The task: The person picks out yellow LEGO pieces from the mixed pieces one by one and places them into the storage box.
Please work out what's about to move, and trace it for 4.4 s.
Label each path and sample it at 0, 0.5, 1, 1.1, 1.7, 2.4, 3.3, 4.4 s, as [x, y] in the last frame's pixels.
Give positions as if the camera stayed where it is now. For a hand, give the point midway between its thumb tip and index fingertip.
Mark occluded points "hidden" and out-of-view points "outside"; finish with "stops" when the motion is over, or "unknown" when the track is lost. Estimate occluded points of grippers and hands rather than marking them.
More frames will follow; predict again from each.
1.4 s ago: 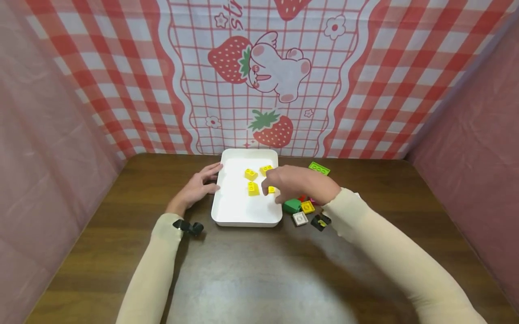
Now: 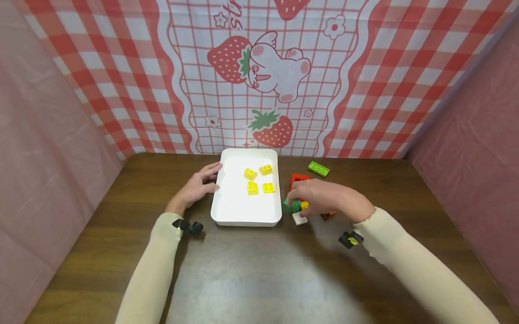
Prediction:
right hand: [300, 214] [311, 213] [311, 214] [311, 214] [310, 214] [307, 217] [307, 216] [307, 210]

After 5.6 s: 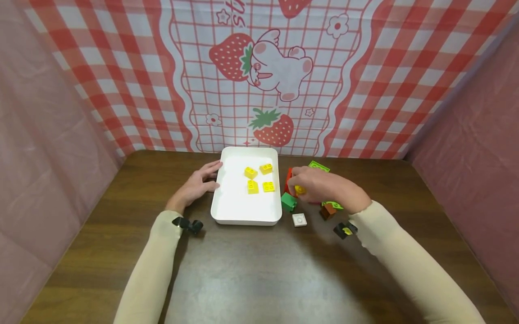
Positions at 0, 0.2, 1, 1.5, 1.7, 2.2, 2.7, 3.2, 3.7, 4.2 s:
small yellow LEGO brick: [299, 190] [296, 190] [276, 188] [265, 184] [261, 182] [250, 173] [242, 172] [239, 182] [239, 186] [237, 190]
right hand: [301, 199] [297, 199] [277, 198] [267, 194] [263, 192] [254, 181] [248, 181] [245, 190] stops

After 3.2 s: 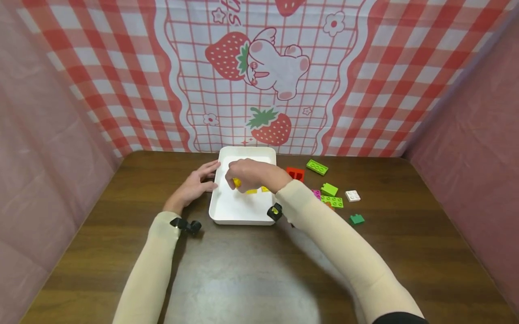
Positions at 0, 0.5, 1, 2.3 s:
small yellow LEGO brick: [237, 182] [237, 186] [235, 190] [235, 194]

